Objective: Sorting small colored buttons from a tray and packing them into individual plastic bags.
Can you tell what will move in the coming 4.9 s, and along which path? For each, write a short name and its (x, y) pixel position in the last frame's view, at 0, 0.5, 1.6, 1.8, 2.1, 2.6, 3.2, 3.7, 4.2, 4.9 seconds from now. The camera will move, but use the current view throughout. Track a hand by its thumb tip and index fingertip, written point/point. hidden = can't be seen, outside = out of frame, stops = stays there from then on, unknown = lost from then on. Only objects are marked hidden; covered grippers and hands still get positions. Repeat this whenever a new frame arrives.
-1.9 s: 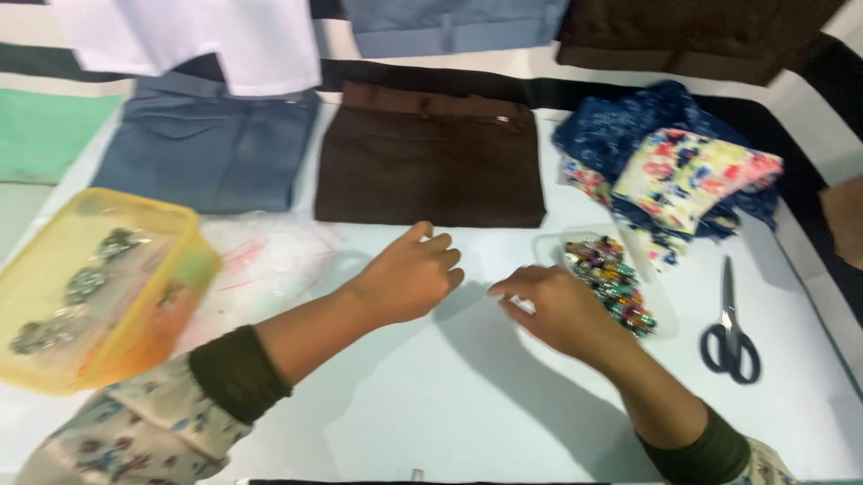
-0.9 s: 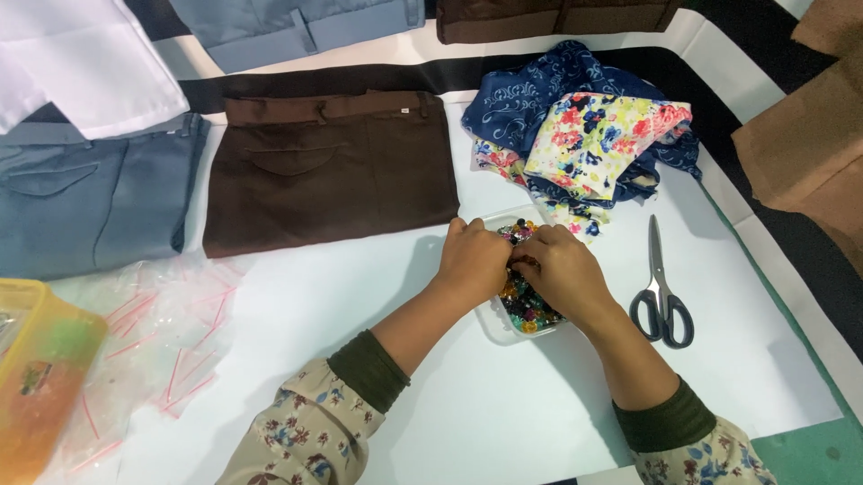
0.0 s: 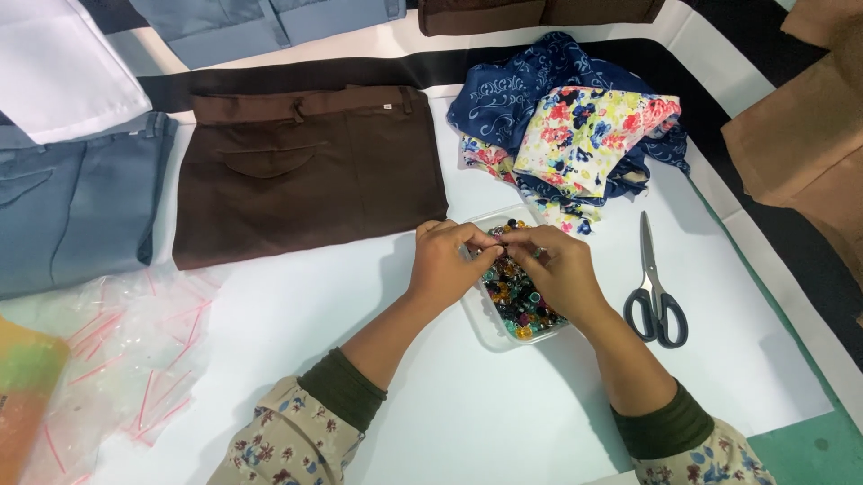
left hand: (496, 248)/(493, 246) (486, 253)/(492, 242) (497, 282)/(500, 279) (498, 287)/(496, 283) (495, 292)/(494, 290) (494, 285)/(489, 285) (501, 292)/(495, 283) (503, 275)/(497, 266) (350, 299)/(355, 291) (391, 308)/(401, 292)
right hand: (510, 248)/(502, 235) (505, 267)/(500, 258) (522, 285)/(510, 268) (514, 295)/(509, 285) (509, 300)/(508, 289) (517, 279)/(514, 269) (519, 263)/(520, 253) (515, 258)/(516, 249) (376, 319)/(369, 318) (465, 268)/(455, 259)

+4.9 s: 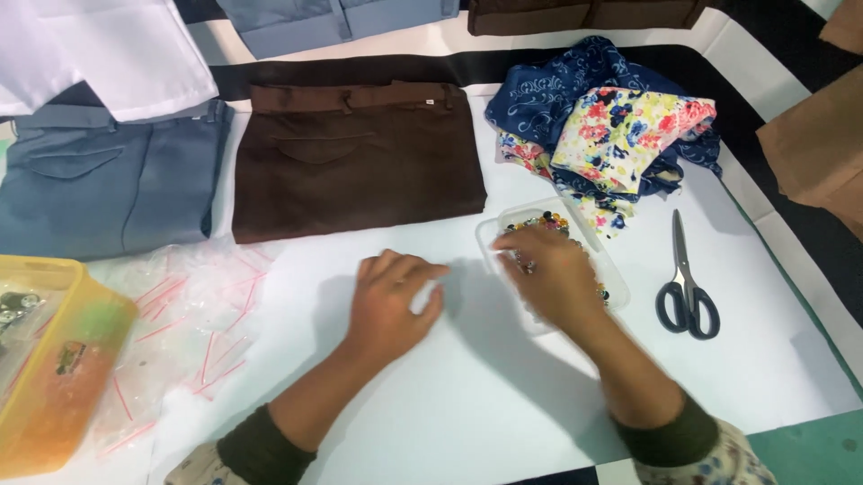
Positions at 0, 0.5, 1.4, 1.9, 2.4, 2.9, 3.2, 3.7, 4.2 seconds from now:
orange button: hidden hidden (513, 252) (379, 279) stops
orange button: hidden hidden hidden (412, 281) (390, 279) stops
left hand: (434, 288)/(445, 272) (537, 289)/(536, 287) (513, 260)/(514, 249) (371, 277)/(373, 268) (379, 284)/(379, 266) (521, 277)/(524, 268) (560, 308)/(563, 306) (547, 289)/(553, 290) (552, 285)/(555, 277)
right hand: (504, 253)/(496, 244) (559, 262)/(553, 252) (553, 240)/(556, 233) (415, 285)/(406, 278) (401, 283)/(397, 272) (591, 253)/(583, 239) (599, 303)/(588, 295) (575, 303)/(570, 294) (565, 305)/(560, 291)

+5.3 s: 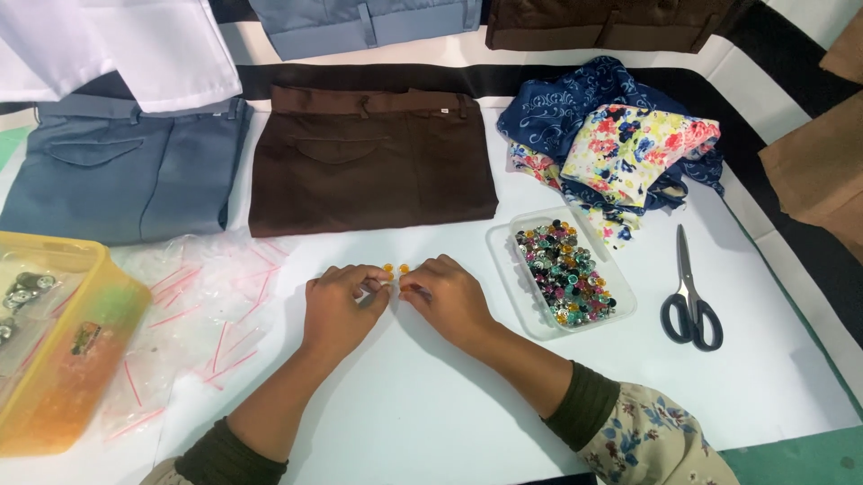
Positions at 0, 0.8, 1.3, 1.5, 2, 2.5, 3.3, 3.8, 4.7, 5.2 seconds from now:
left hand: (386, 291)/(384, 284) (529, 251)/(533, 240) (527, 236)/(532, 241) (527, 237)/(532, 242) (531, 242)/(535, 250) (517, 230)/(512, 229) (379, 298)/(382, 297) (383, 302)/(385, 290) (296, 269)/(297, 252) (229, 341)/(213, 305)
right hand: (407, 294)/(405, 286) (579, 224)/(578, 215) (572, 234)/(571, 226) (567, 236)/(568, 230) (563, 239)/(563, 231) (572, 223)/(569, 214) (409, 306)/(401, 297) (411, 304)/(406, 296) (375, 283)/(369, 283) (242, 341)/(225, 316)

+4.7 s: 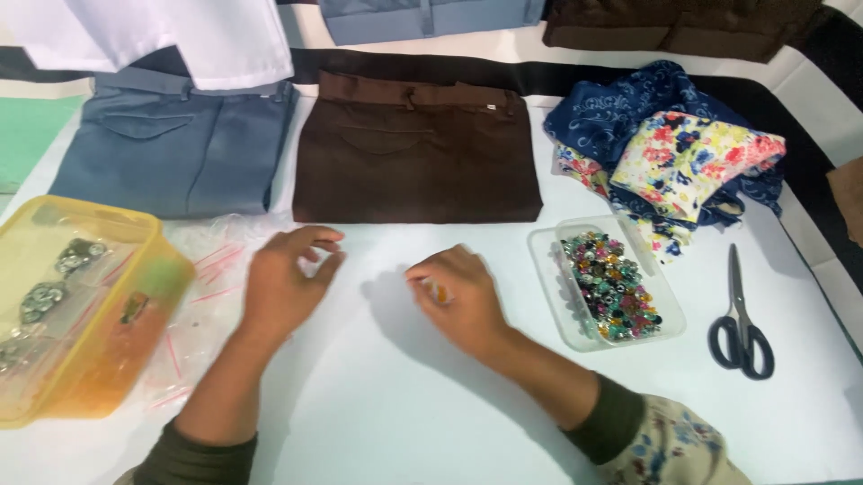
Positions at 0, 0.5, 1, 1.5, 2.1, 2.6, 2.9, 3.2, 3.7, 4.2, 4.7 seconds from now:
small clear zip bag: hidden hidden (240, 306) (247, 278) (268, 276) (333, 258) (359, 249) (358, 255) (364, 270) stops
left hand: (334, 259)/(337, 242) (264, 326)/(249, 288) (239, 284)/(246, 267) (225, 252)/(222, 245) (238, 257)/(216, 240) (335, 266)/(316, 231) (359, 235)/(364, 234) (353, 249)/(347, 252) (380, 277)/(359, 269) (393, 280)/(367, 248) (385, 275)/(365, 245)
right hand: (414, 281)/(409, 280) (275, 327)/(261, 300) (283, 305)/(268, 289) (270, 291)/(277, 243) (291, 272)/(299, 258) (361, 248)/(345, 221) (380, 237)/(361, 211) (378, 242)/(366, 234) (371, 261)/(362, 261) (374, 259)/(373, 253) (408, 244)/(398, 244)

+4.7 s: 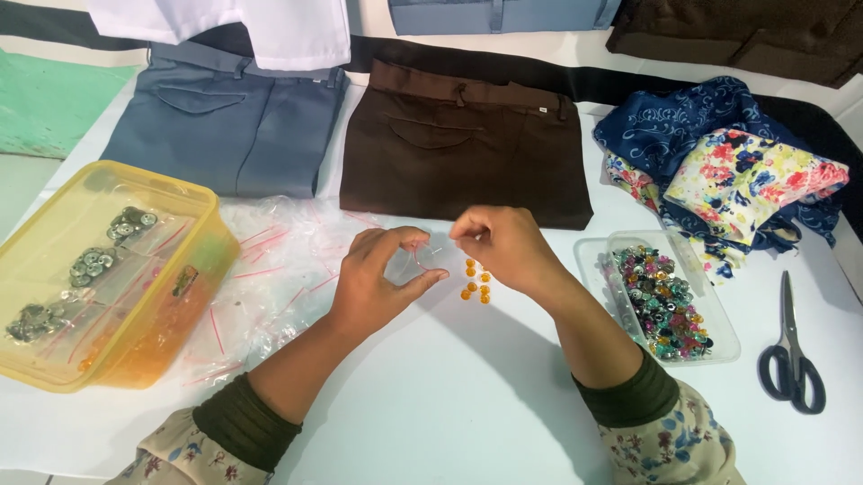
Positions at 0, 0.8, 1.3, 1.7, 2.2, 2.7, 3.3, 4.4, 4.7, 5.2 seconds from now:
orange button: (471, 263) (441, 244) hidden hidden hidden hidden hidden hidden hidden hidden
orange button: (471, 272) (471, 272) (471, 272) (467, 268) (438, 246) hidden hidden hidden hidden hidden
orange button: (472, 287) (472, 287) (472, 287) (472, 287) (472, 287) (470, 283) (440, 251) hidden hidden hidden
orange button: (465, 294) (465, 294) (465, 294) (465, 294) (465, 294) (465, 294) (465, 294) (438, 246) hidden hidden
left hand: (439, 271)/(424, 238) (445, 274)/(422, 232) (442, 274)/(421, 232) (440, 275)/(421, 231) (446, 277)/(425, 227) (443, 277)/(425, 228) (445, 278)/(426, 226) (446, 276)/(423, 218) stops
right hand: (464, 242)/(453, 240) (447, 241)/(440, 230) (474, 263)/(469, 270) (473, 259)/(472, 270) (445, 247)/(440, 244) (475, 277)/(475, 283) (449, 246)/(446, 244) (448, 244)/(443, 239) (483, 248)/(482, 250) (485, 250)/(490, 263)

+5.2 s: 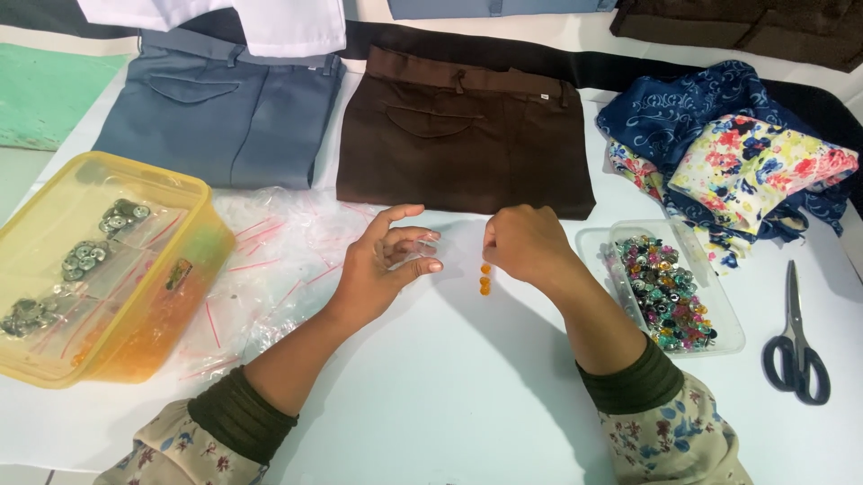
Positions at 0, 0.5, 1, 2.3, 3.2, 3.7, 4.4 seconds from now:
orange button: (485, 257) (436, 244) hidden hidden hidden hidden hidden
left hand: (442, 268)/(422, 212) (445, 268)/(423, 211) (444, 268)/(425, 210) (445, 270)/(425, 211) (444, 262)/(430, 212) (421, 241)/(421, 202) (419, 241)/(430, 205)
right hand: (487, 244)/(491, 258) (445, 240)/(441, 236) (489, 255)/(489, 259) (491, 275)/(496, 278) (471, 253)/(474, 254) (483, 270)/(486, 280) (457, 268)/(447, 262)

